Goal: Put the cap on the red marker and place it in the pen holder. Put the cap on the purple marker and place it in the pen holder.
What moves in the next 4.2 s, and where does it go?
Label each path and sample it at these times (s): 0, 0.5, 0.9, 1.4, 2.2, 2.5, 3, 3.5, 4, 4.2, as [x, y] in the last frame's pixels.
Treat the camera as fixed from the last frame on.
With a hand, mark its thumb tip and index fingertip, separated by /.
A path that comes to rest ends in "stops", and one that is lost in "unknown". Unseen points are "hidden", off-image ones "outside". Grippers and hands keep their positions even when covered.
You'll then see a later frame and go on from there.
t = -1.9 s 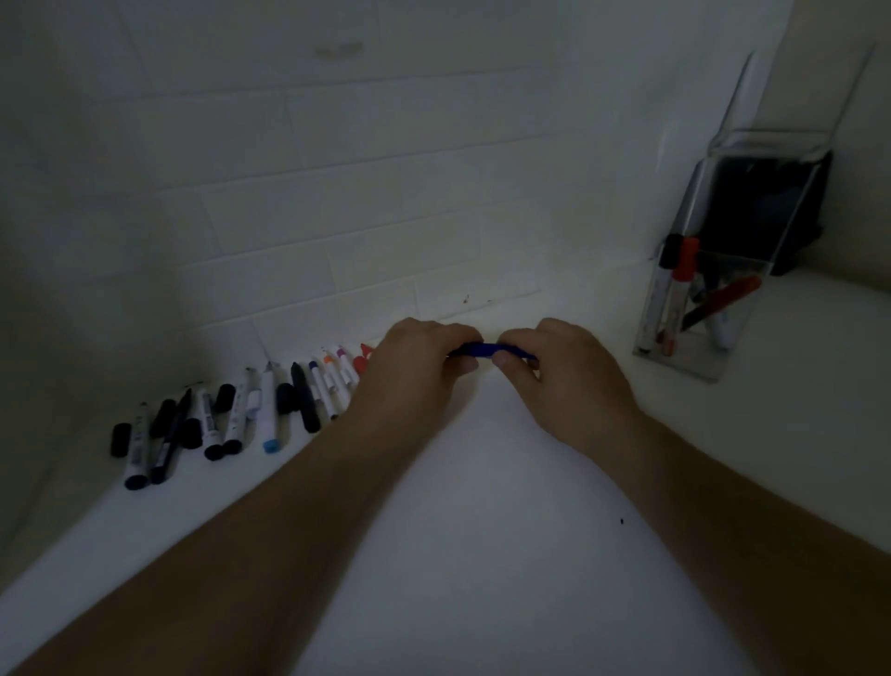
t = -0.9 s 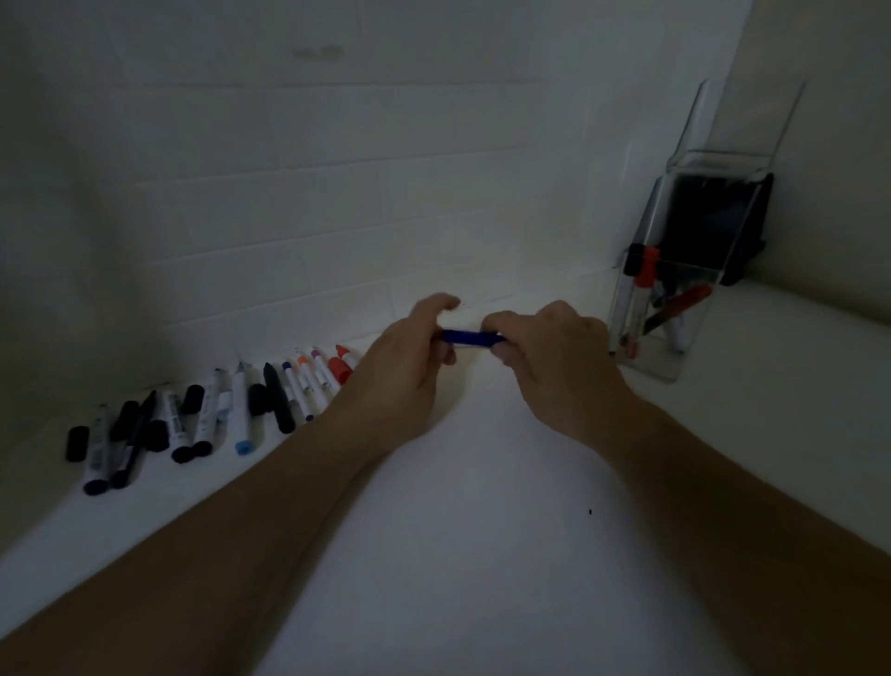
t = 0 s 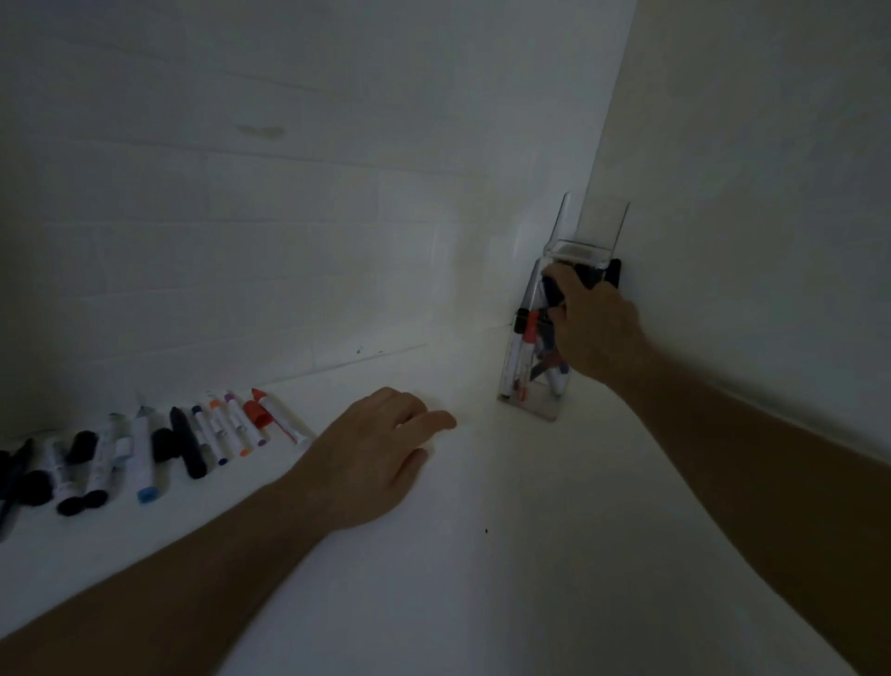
dark blue marker: [553, 318] [561, 362] [550, 359] stops
red marker with white barrel: [280, 417] [280, 417] [280, 417] [274, 422] [374, 383] [393, 370] [384, 388] [385, 396] [384, 402] [391, 394]
red marker cap: [258, 413] [258, 413] [258, 413] [258, 413] [288, 373] [299, 359] [320, 375] [348, 392] [353, 401] [361, 395]
left hand: [423, 446]/[450, 419] [422, 447]/[447, 421] [419, 447]/[440, 433] [215, 359]/[248, 351] [272, 410]/[277, 384] [315, 355]/[319, 356] [314, 389]/[323, 367] [347, 401]/[359, 389] [351, 406]/[358, 405] [364, 399]/[366, 397]
right hand: [558, 304]/[553, 270] [572, 306]/[576, 300] [565, 315]/[556, 302] [286, 439]/[272, 422] [367, 391]/[386, 394] [385, 381]/[386, 361] [369, 388]/[371, 380] [361, 395]/[361, 392] [358, 401]/[365, 401] [369, 396]/[369, 387]

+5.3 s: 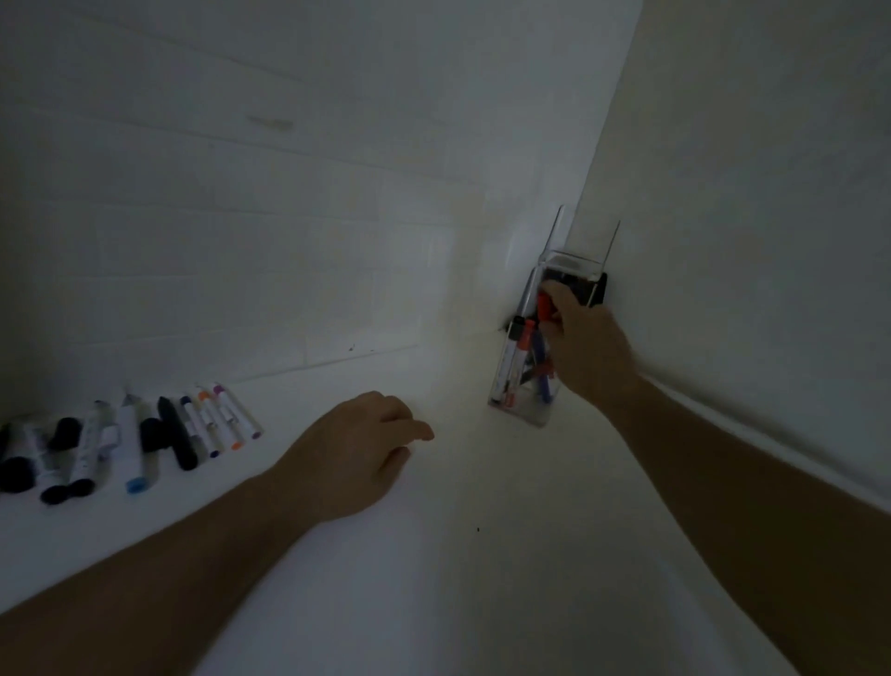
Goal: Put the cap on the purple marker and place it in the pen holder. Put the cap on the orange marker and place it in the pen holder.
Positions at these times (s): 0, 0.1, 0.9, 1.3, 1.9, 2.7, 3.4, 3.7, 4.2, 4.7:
red marker with white barrel: [546, 328] [547, 329] [548, 359] stops
red marker cap: [544, 302] [547, 306] [551, 342] stops
thin white marker with purple band: [238, 413] [238, 413] [238, 413] [238, 413] [255, 425] [378, 401] [392, 386] [387, 394] [381, 409] [395, 412]
small white cap of purple marker: hidden hidden hidden hidden hidden hidden [325, 386] [325, 387] [340, 407] [356, 413]
left hand: [402, 446]/[431, 431] [401, 446]/[430, 431] [377, 424]/[399, 421] [219, 333]/[243, 327] [221, 345]/[243, 340] [245, 402]/[251, 393] [328, 396]/[335, 394] [330, 399]/[340, 386] [351, 417]/[353, 404] [372, 415]/[373, 412]
right hand: [546, 313]/[543, 287] [548, 313]/[545, 299] [447, 391]/[438, 345] [261, 426]/[251, 396] [260, 428]/[255, 442] [378, 396]/[374, 403] [386, 389]/[378, 380] [377, 396]/[369, 387] [364, 407]/[368, 417] [378, 406]/[371, 407]

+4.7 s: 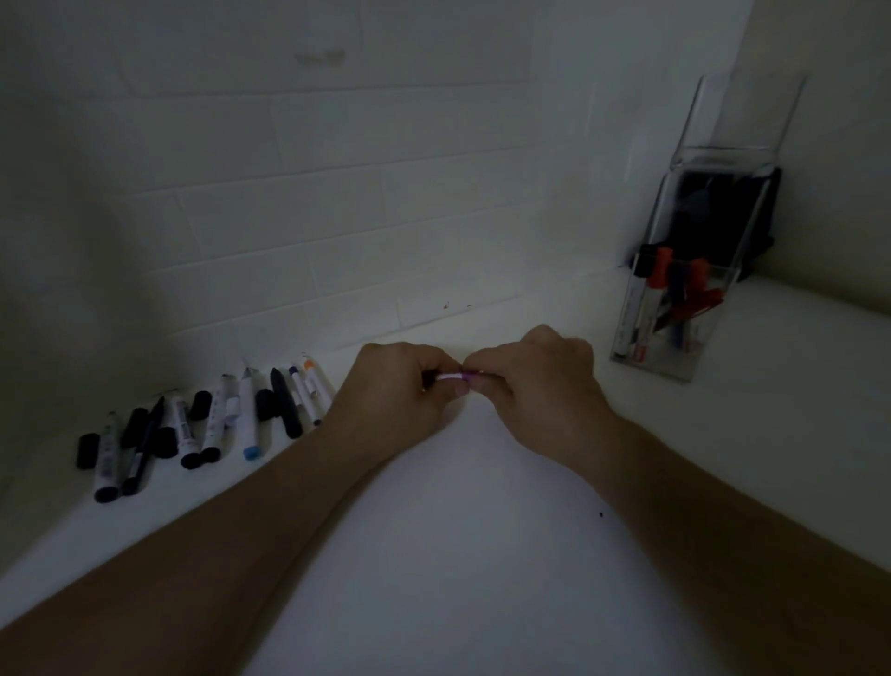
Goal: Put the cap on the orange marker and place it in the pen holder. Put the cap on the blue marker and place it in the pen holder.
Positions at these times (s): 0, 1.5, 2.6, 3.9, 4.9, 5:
thin white marker with orange band: [317, 382] [317, 382] [296, 396] [491, 339] [488, 349] [488, 350]
left hand: [466, 378]/[467, 375] [503, 424]/[513, 421] [274, 338]/[293, 325] [347, 358]/[354, 362] [423, 347]/[421, 343] [427, 349]/[425, 346]
right hand: [472, 369]/[465, 369] [715, 261]/[689, 257] [331, 416]/[327, 428] [508, 364]/[486, 353] [463, 343]/[478, 351] [463, 345]/[476, 351]

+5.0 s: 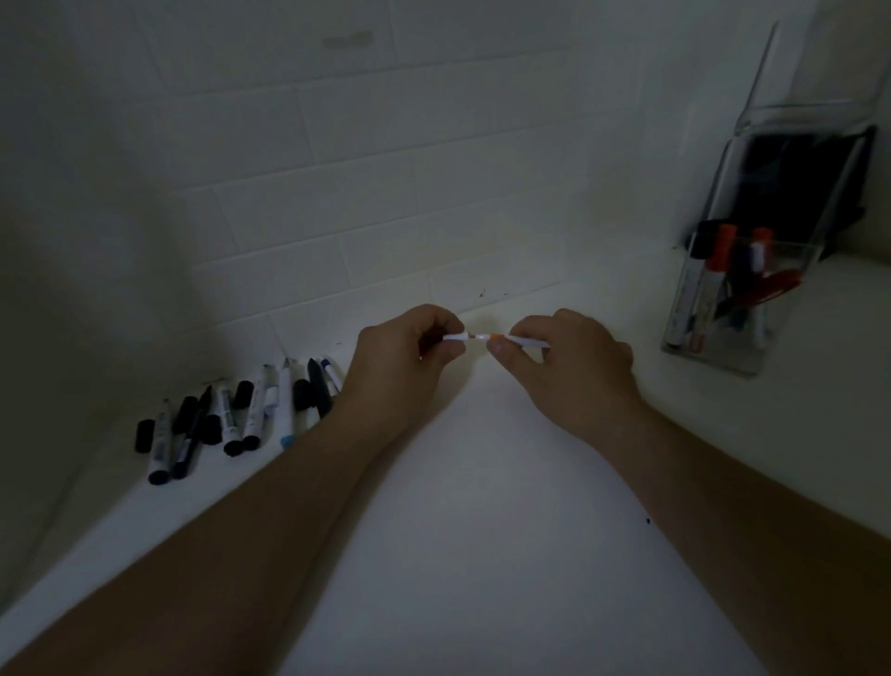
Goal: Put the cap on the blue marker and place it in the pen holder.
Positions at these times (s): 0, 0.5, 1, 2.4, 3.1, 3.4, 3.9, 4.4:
thin white marker with orange band: [522, 342] [512, 353] [511, 356] hidden hidden hidden hidden hidden
small white cap of orange marker: [455, 337] [470, 352] [479, 356] hidden hidden hidden hidden hidden
thin white marker with blue band: [333, 376] [333, 376] [333, 376] [333, 376] [351, 392] [371, 377] [475, 329] [471, 327]
left hand: [460, 341]/[458, 337] [475, 357]/[473, 350] [484, 360]/[479, 360] [550, 433]/[555, 428] [304, 324]/[317, 319] [312, 345]/[335, 332] [341, 382]/[333, 379] [374, 369]/[352, 366]
right hand: [497, 335]/[511, 342] [486, 348]/[490, 354] [490, 350]/[481, 351] [840, 233]/[794, 197] [345, 401]/[325, 384] [370, 378]/[389, 374] [501, 352]/[480, 327] [498, 349]/[477, 341]

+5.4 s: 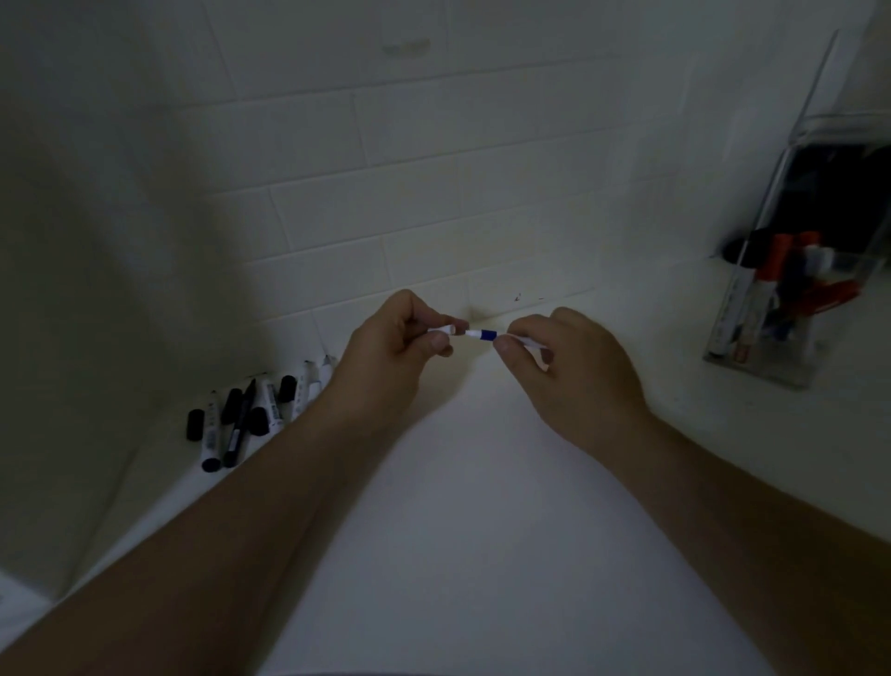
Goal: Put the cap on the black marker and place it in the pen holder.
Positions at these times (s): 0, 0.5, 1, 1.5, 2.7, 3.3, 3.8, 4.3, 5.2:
thin white marker with blue band: [515, 339] [509, 347] [505, 362] [522, 363] hidden hidden hidden hidden hidden
small white cap of blue marker: [444, 330] [457, 347] [461, 360] [496, 356] hidden hidden hidden hidden hidden
black marker: [356, 400] [356, 400] [356, 400] [356, 400] [356, 400] [350, 392] [345, 385] [500, 352] [532, 343]
black marker cap: [343, 391] [343, 391] [343, 391] [343, 391] [343, 391] [343, 391] [343, 391] [374, 377] [435, 351]
left hand: [440, 335]/[436, 338] [464, 349]/[459, 345] [467, 358]/[468, 359] [488, 357]/[496, 334] [527, 420]/[557, 397] [446, 346]/[462, 331] [320, 297]/[330, 290] [351, 390]/[373, 372] [454, 354]/[452, 355]
right hand: [506, 335]/[506, 341] [502, 345]/[507, 338] [496, 357]/[493, 362] [514, 355]/[511, 361] [828, 242]/[810, 220] [512, 378]/[484, 311] [358, 401]/[347, 398] [499, 365]/[510, 337] [520, 343]/[517, 333]

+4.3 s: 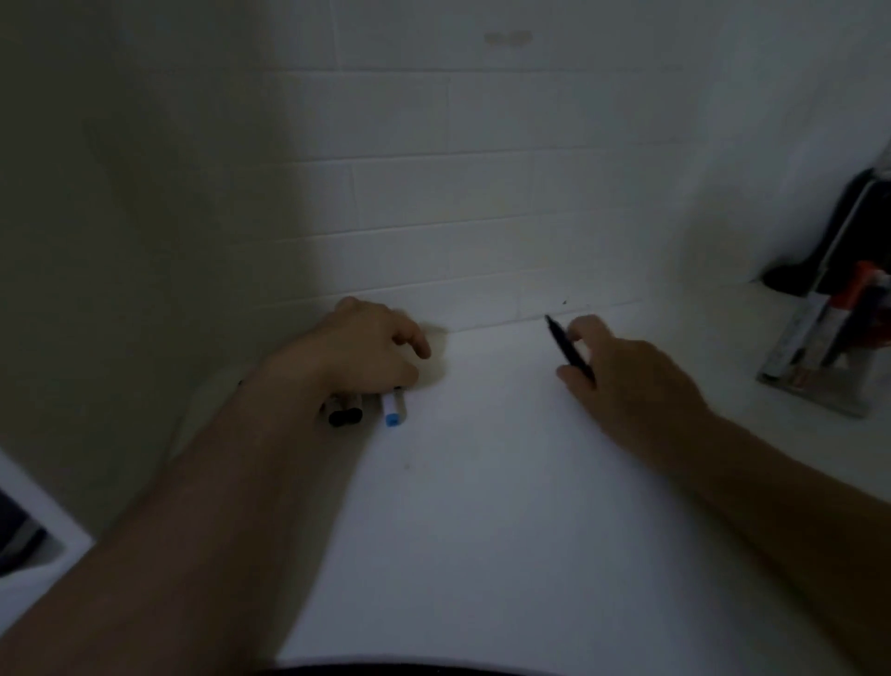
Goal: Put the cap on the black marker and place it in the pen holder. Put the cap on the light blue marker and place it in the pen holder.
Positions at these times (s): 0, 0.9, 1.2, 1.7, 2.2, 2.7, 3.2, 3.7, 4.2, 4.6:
black marker: [572, 353] [608, 347] [598, 348] [596, 353] [588, 368] [590, 370] [605, 351] outside [886, 336] [754, 337]
black marker cap: [432, 365] [503, 345] [517, 348] [527, 349] [539, 363] [545, 362] [559, 344] outside [889, 303] [756, 297]
clear plastic pen holder: [852, 293] [852, 293] [852, 293] [852, 293] [852, 293] [852, 293] [852, 293] [852, 293] [875, 284] [738, 284]
left hand: [412, 376]/[432, 360] [524, 350]/[520, 351] [521, 358]/[525, 359] [527, 356]/[528, 366] [536, 370]/[515, 378] [546, 366]/[520, 373] [568, 353]/[566, 357] [743, 416]/[723, 426] [734, 434]/[717, 447] [679, 383]/[670, 394]
right hand: [561, 366]/[574, 339] [593, 345]/[584, 336] [582, 349]/[575, 343] [578, 354]/[570, 346] [570, 366]/[566, 364] [570, 363]/[571, 367] [588, 351]/[575, 344] outside [878, 322]/outside [763, 322]/[753, 269]

